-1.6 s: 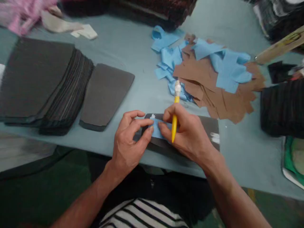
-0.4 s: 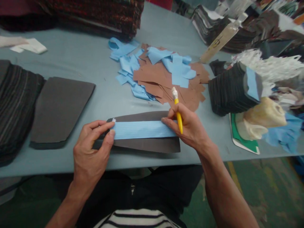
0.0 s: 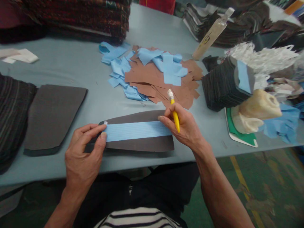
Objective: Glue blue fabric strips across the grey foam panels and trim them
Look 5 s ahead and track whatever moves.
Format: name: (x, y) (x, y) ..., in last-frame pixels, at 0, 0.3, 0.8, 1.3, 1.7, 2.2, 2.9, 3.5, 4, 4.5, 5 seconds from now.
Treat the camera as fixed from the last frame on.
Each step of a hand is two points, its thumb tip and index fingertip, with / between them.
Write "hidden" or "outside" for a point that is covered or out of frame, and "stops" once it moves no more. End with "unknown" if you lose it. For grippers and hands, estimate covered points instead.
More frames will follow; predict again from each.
yellow-handled glue brush: (174, 111) (182, 114) (184, 119) (183, 119) (183, 120) (185, 119) (165, 134) (180, 136) (193, 135) (192, 136) (193, 137)
grey foam panel: (55, 117) (55, 117) (55, 117) (55, 117) (55, 117) (55, 117) (55, 117) (55, 117) (55, 117) (44, 96) (134, 115)
left hand: (104, 133)/(105, 126) (104, 133)/(104, 126) (104, 133)/(104, 125) (104, 133)/(104, 125) (104, 134)/(105, 125) (104, 133)/(105, 125) (102, 134)/(104, 127) (88, 136)/(94, 129) (70, 120)/(62, 115) (36, 116)/(38, 112) (113, 133)/(117, 135)
right hand: (159, 118)/(167, 119) (167, 119)/(175, 120) (168, 126)/(175, 124) (169, 126)/(175, 124) (169, 125)/(175, 124) (171, 125)/(176, 124) (151, 139)/(151, 144) (158, 140)/(162, 143) (173, 142)/(177, 135) (175, 138)/(179, 135) (177, 137)/(180, 137)

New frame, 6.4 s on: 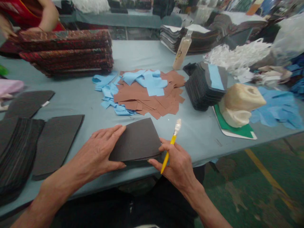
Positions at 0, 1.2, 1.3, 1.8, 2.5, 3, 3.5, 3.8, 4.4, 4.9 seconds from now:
yellow-handled glue brush: (171, 146) (159, 138) (147, 138) (140, 137) (127, 133) (102, 142) (106, 138) (103, 138) (97, 146) (103, 152)
grey foam panel: (135, 141) (132, 144) (132, 144) (128, 144) stops
left hand: (122, 159)/(125, 128) (119, 164)/(128, 131) (120, 163)/(128, 131) (130, 167)/(128, 138) (134, 164)/(130, 147) (128, 162)/(129, 146) (126, 162)/(129, 145) (126, 162)/(129, 145) (128, 162)/(130, 146) (129, 162)/(131, 147)
right hand: (150, 157)/(159, 152) (142, 149)/(147, 148) (133, 150)/(135, 148) (131, 149)/(131, 147) (122, 127)/(123, 131) (87, 135)/(103, 146) (91, 131)/(105, 142) (86, 130)/(104, 139) (83, 140)/(94, 154) (89, 148)/(98, 159)

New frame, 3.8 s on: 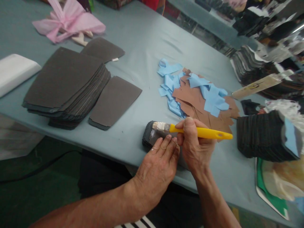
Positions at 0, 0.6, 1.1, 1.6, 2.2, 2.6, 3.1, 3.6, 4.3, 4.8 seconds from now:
yellow-handled glue brush: (192, 131) (189, 137) (190, 146) (191, 132) (193, 134) (250, 142) (270, 170) (261, 174) (257, 170) (251, 167)
left hand: (175, 158)/(180, 144) (175, 159)/(180, 145) (173, 158)/(178, 146) (175, 159)/(180, 144) (174, 160)/(179, 146) (173, 160)/(179, 145) (175, 162)/(182, 144) (170, 154)/(188, 144) (173, 155)/(185, 145) (175, 155)/(182, 145)
right hand: (186, 115)/(179, 129) (177, 122)/(172, 139) (175, 132)/(171, 145) (181, 119)/(173, 132) (186, 117)/(179, 134) (255, 124)/(238, 138) (288, 161)/(259, 165) (278, 166)/(249, 168) (269, 159)/(236, 163) (261, 157)/(232, 161)

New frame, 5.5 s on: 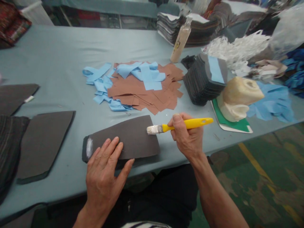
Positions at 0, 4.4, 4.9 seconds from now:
yellow-handled glue brush: (180, 125) hidden (190, 131)
blue fabric strip: hidden (134, 60) (119, 118)
left hand: (127, 156)/(123, 143) (132, 40)/(133, 46) (110, 91)/(119, 97)

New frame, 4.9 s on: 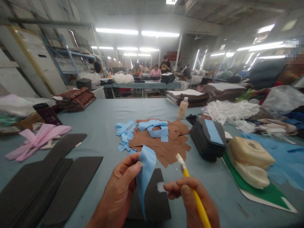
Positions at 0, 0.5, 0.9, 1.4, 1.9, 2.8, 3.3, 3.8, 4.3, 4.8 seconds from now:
yellow-handled glue brush: (193, 192) (171, 199) (164, 208) (141, 203) (133, 201) (146, 212) (154, 217) (133, 211) (126, 190) (127, 186)
blue fabric strip: (145, 174) (150, 194) (143, 207) outside outside outside outside outside (113, 205) (117, 200)
left hand: (145, 161)/(145, 158) (146, 212)/(152, 205) outside (119, 218)/outside outside outside outside outside outside outside/(119, 227)
right hand: (183, 181)/(176, 187) (152, 187)/(159, 197) (145, 197)/(151, 204) (124, 210)/(132, 212) (118, 209)/(125, 210) unknown

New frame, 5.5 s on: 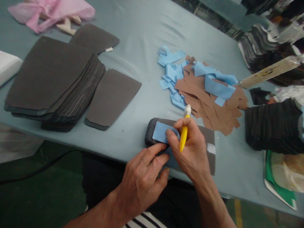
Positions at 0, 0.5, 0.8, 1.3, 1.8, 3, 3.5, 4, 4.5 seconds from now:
yellow-handled glue brush: (185, 129) (185, 127) (185, 127) (185, 127) (184, 126) (191, 129) (227, 134) (237, 142) (237, 149)
blue fabric strip: (167, 135) (166, 134) (167, 134) (168, 135) (168, 136) (172, 137) (184, 137) stops
left hand: (162, 164)/(169, 158) (162, 163)/(168, 158) (162, 163)/(169, 158) (148, 143)/(150, 138) (152, 131)/(154, 122) (157, 130)/(161, 124) (157, 129)/(160, 123) (158, 129)/(162, 123) (158, 129)/(160, 122)
right hand: (170, 132)/(175, 130) (170, 131)/(176, 129) (170, 131)/(175, 129) (170, 131)/(175, 128) (169, 131)/(175, 128) (177, 137)/(179, 132) (209, 140)/(212, 136) (217, 144)/(221, 141) (217, 145)/(221, 146)

